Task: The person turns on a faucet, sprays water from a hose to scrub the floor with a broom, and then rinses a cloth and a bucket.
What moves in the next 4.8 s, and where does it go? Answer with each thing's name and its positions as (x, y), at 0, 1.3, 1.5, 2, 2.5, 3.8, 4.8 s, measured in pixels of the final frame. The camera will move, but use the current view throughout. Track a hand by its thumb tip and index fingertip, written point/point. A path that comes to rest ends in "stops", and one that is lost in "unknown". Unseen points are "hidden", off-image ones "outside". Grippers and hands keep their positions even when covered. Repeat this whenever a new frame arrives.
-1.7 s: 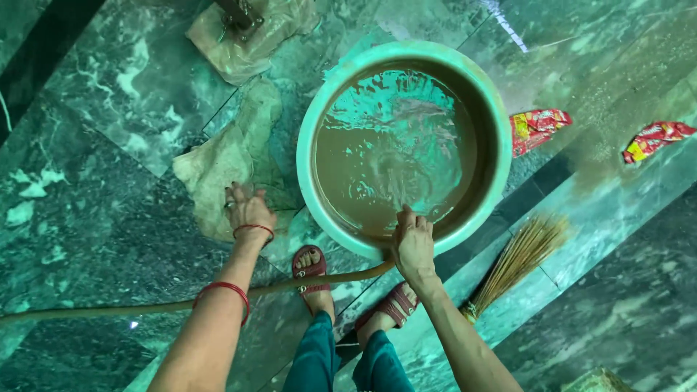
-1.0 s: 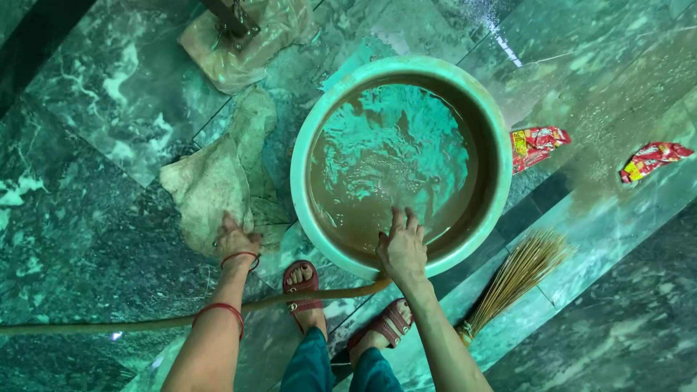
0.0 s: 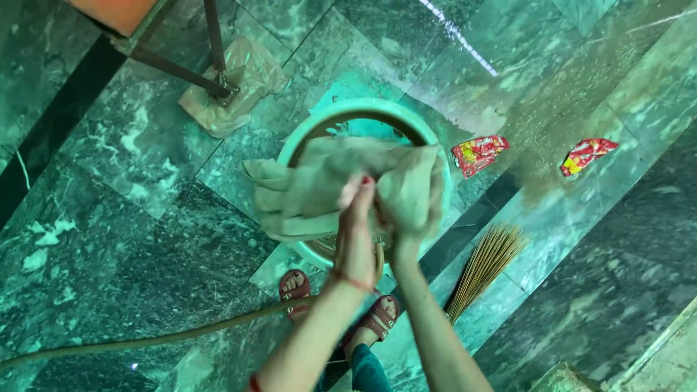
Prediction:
grey-beige cloth: (332, 187) (390, 154) (363, 191) (408, 241) (359, 181) (399, 229) (363, 179)
left hand: (356, 194)/(366, 178) (335, 214)/(335, 207) (362, 210)/(354, 209) outside/(459, 372) (345, 217)/(345, 206) (414, 278)/(407, 278) (375, 192)/(368, 185)
right hand: (416, 213)/(403, 200) (369, 195)/(374, 190) (354, 215)/(356, 175) (378, 230)/(403, 192) (380, 206)/(375, 185) (405, 201)/(404, 181) (383, 176)/(371, 190)

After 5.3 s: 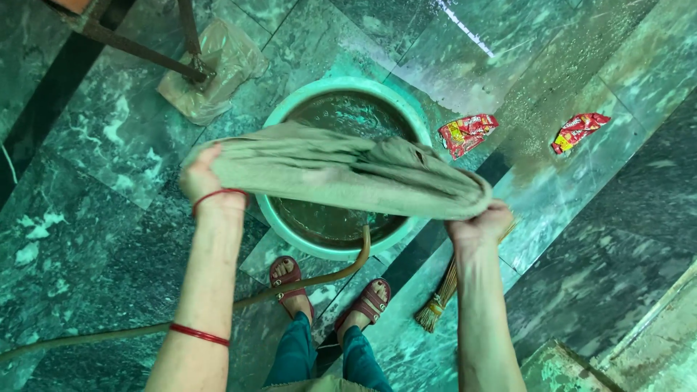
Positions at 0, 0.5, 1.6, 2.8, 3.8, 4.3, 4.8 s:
grey-beige cloth: (343, 172) (352, 151) (372, 212) (423, 227) (442, 249) stops
tan rubber hose: (240, 305) (240, 305) (240, 305) (240, 305) (240, 305) (246, 305) (299, 283)
left hand: (228, 148)/(221, 143) (319, 192)/(330, 154) (371, 229)/(367, 189) (363, 191)/(366, 199) (366, 258)/(360, 223) (336, 267)/(340, 243) (302, 247)/(318, 233)
right hand: (489, 191)/(466, 165) (367, 184)/(367, 155) (408, 261)/(391, 218) (472, 273)/(472, 235) (401, 248)/(408, 227) (391, 266)/(392, 265) (409, 245)/(437, 233)

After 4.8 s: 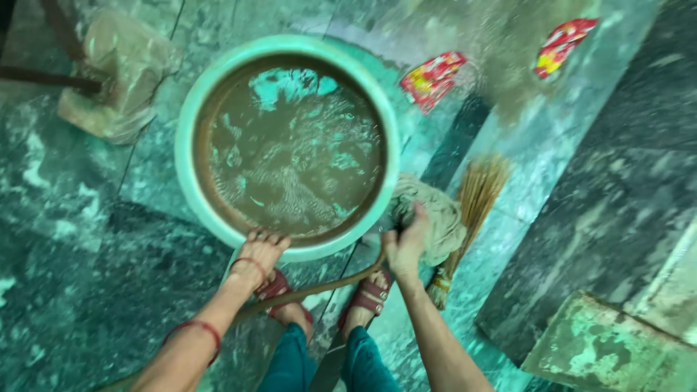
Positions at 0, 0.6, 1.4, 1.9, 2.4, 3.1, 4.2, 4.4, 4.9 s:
large round metal basin: (288, 147) (289, 182) (325, 140) (338, 133) (433, 41) (368, 43) (281, 154) stops
tan rubber hose: (256, 308) (273, 323) (273, 323) (273, 323) (273, 323) (273, 323) (285, 290) (300, 283) (338, 308)
left hand: (273, 257)/(288, 238) (255, 271)/(265, 264) (300, 183)/(307, 178) outside/(406, 5) outside unknown
right hand: (393, 227)/(421, 206) (375, 225)/(392, 206) (359, 190)/(355, 165) (374, 149)/(376, 148) (529, 24)/(507, 42) (441, 47)/(434, 68) (377, 228)/(395, 227) (364, 223)/(376, 217) (355, 293)/(380, 251)

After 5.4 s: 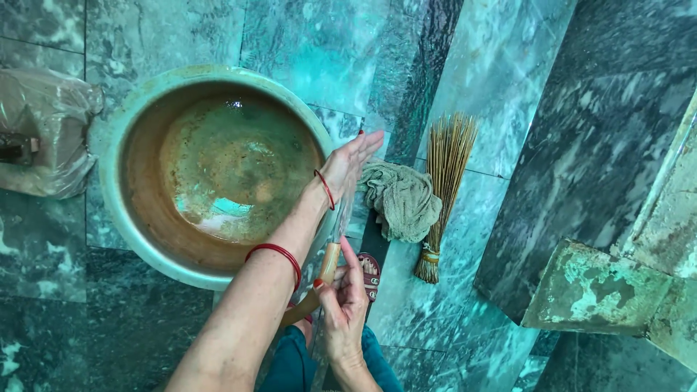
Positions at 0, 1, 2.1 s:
grey-beige cloth: (403, 200) (403, 200) (253, 300)
tan rubber hose: (300, 310) (207, 342) outside
left hand: (361, 131)/(382, 132) (309, 250)/(302, 222) (285, 351)/(285, 316)
right hand: (321, 286)/(343, 240) (323, 239)/(323, 216) (261, 372)/(262, 324)

